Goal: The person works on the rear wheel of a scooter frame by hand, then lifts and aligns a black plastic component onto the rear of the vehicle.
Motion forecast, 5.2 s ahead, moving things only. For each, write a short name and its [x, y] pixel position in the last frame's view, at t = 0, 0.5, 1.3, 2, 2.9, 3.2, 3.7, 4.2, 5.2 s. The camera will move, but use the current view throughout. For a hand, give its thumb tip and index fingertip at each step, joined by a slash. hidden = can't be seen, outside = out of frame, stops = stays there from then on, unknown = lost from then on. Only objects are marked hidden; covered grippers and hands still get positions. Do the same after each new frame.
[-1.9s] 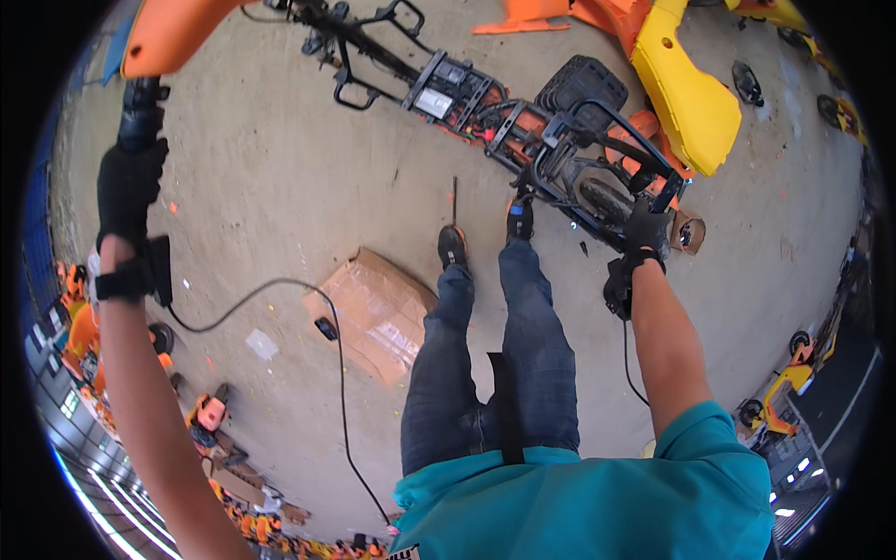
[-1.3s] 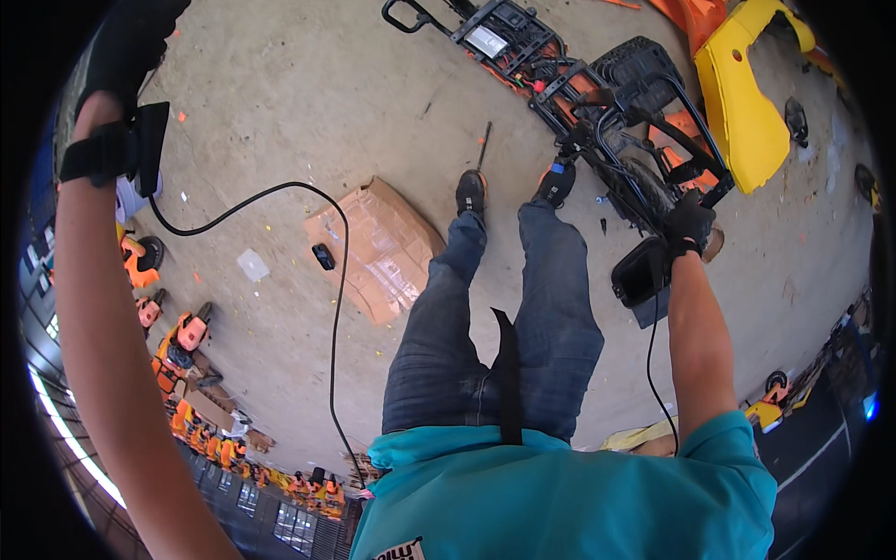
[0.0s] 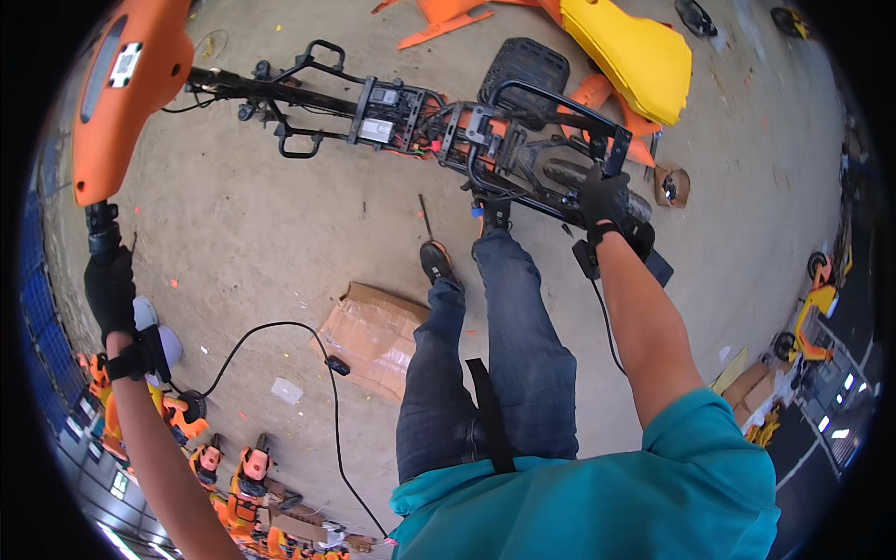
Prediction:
stripped scooter frame with orange handlebar cover: [417, 120] [438, 118] [423, 119] [414, 116] [426, 79] [420, 67] [408, 67] [388, 68] [330, 54]
left hand: [123, 251]/[123, 258] [122, 250]/[119, 253] [120, 244]/[120, 255] [117, 236]/[114, 242] [124, 252]/[118, 258] [126, 264]/[121, 267] [129, 263]/[120, 257] [134, 238]/[127, 240] [139, 232]/[133, 229]
right hand: [595, 167]/[611, 177] [591, 167]/[608, 176] [596, 165]/[611, 174] [599, 163]/[614, 171] [597, 169]/[609, 174] [599, 171]/[606, 180] [596, 178]/[608, 187] [596, 176]/[614, 181] [547, 87]/[543, 88]

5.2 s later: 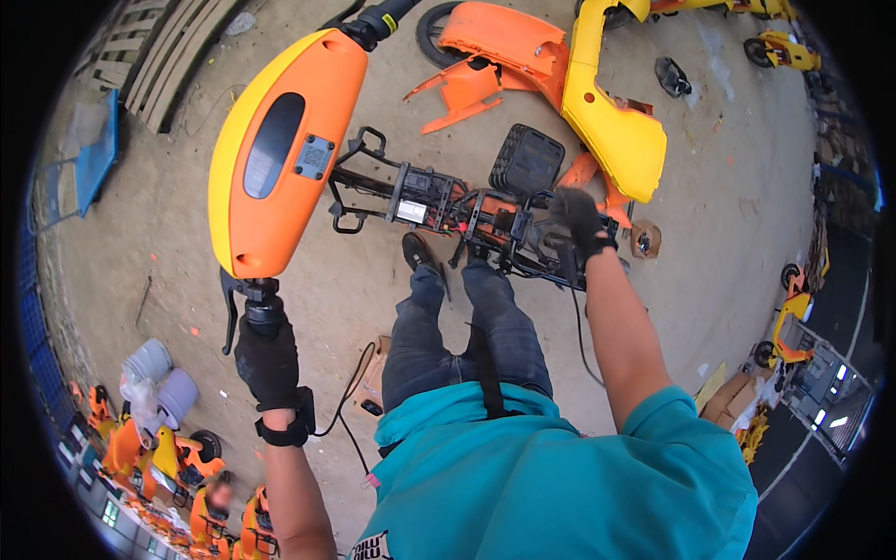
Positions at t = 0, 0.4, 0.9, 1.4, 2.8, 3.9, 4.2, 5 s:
stripped scooter frame with orange handlebar cover: [445, 203] [457, 189] [454, 194] [441, 206] [444, 192] [417, 242] [435, 226] [439, 211]
black plastic lattice basket: [526, 161] [526, 161] [526, 161] [529, 169] [493, 122] [386, 286] [376, 276] [348, 242]
left hand: [283, 319]/[270, 315] [258, 339]/[244, 333] [238, 303]/[229, 309] [244, 305]/[239, 318] [252, 344]/[257, 358] [266, 312]/[240, 304] [256, 315]/[238, 312] [242, 312]/[242, 328]
right hand: [560, 199]/[556, 198] [589, 128]/[588, 123] [565, 137]/[571, 137] [561, 152]/[555, 152] [521, 97]/[522, 89] [393, 280]/[395, 280] [377, 282]/[386, 281] [362, 257]/[371, 240]

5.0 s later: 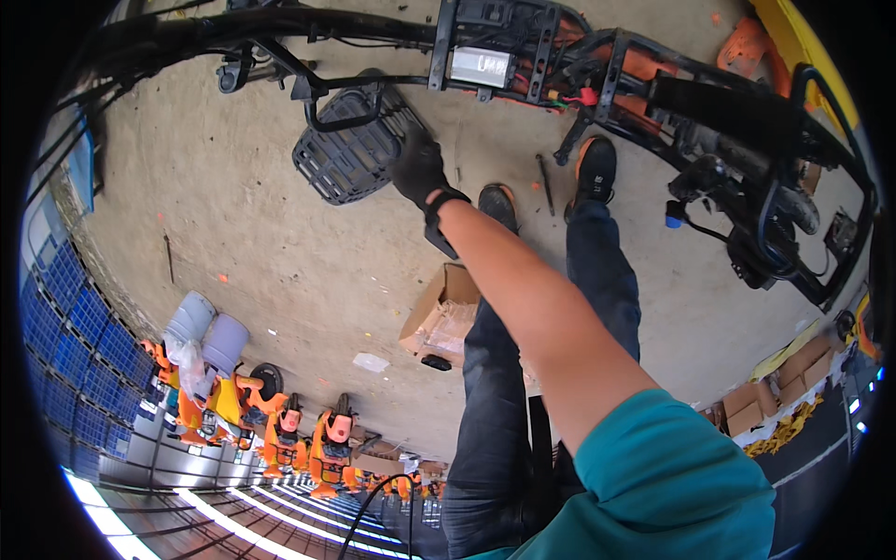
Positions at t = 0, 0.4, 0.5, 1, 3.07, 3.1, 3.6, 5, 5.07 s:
stripped scooter frame with orange handlebar cover: [549, 59] [664, 42] [739, 41] [731, 24] [744, 163] [749, 161] [775, 159] hidden hidden
right hand: [392, 162]/[407, 129] [735, 171]/[763, 157] [749, 155]/[777, 146] [706, 117]/[742, 101] [734, 136]/[735, 143] [734, 137]/[737, 142] [742, 133]/[740, 141] [765, 56]/[756, 73] [768, 55]/[764, 72]

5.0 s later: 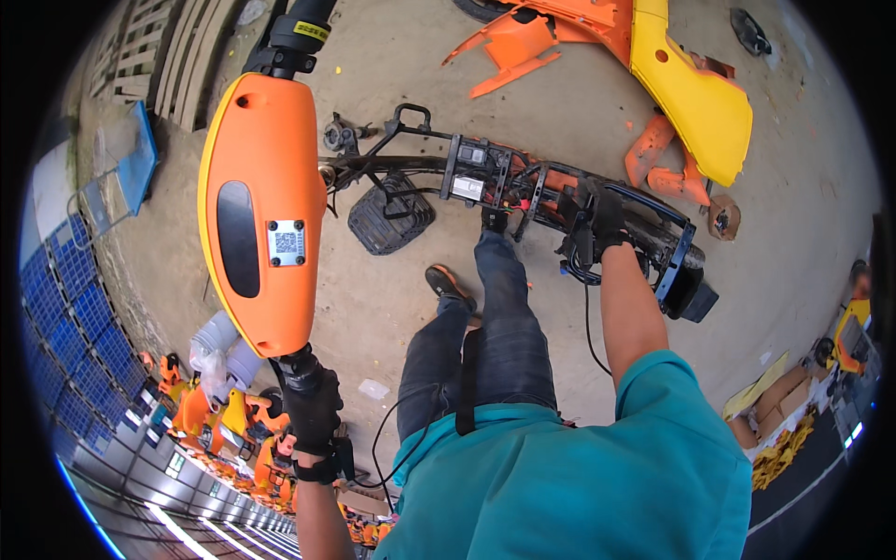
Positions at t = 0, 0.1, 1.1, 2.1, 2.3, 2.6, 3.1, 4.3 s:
stripped scooter frame with orange handlebar cover: [507, 179] [507, 178] [506, 178] [505, 181] [505, 181] [503, 184] [503, 185] [515, 163]
left hand: [331, 377]/[321, 376] [332, 377]/[321, 374] [331, 371]/[327, 375] [342, 429]/[339, 429] [343, 429]/[339, 431] [345, 427]/[341, 428] [336, 420]/[332, 421] [321, 377]/[313, 376]
right hand: [588, 179]/[584, 189] [593, 177]/[587, 187] [597, 168]/[591, 184] [606, 183]/[604, 193] [603, 184]/[600, 195] [601, 184]/[599, 195] [594, 181]/[594, 192] [617, 189]/[625, 192]

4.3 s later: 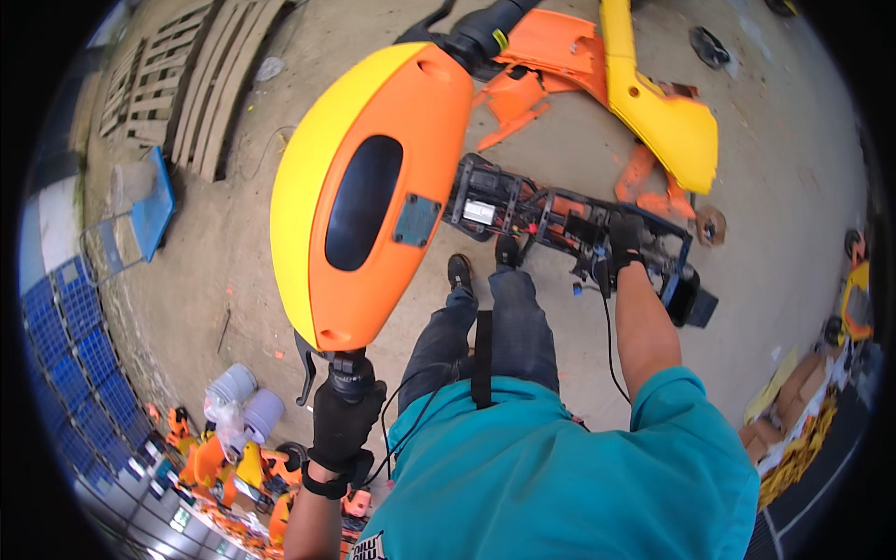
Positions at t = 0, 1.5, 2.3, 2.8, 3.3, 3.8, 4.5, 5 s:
left hand: [382, 389]/[373, 390] [364, 394]/[363, 378] [284, 363]/[283, 364] [286, 342]/[281, 334] [366, 329]/[362, 329] [450, 316]/[436, 319] [621, 305]/[613, 309] [596, 347]/[592, 352]
right hand: [609, 218]/[616, 220] [543, 403]/[541, 406] [452, 395]/[458, 390] [448, 428]/[454, 426] [499, 445]/[493, 445] [482, 451]/[475, 447] [651, 416]/[645, 414] [699, 361]/[695, 366]

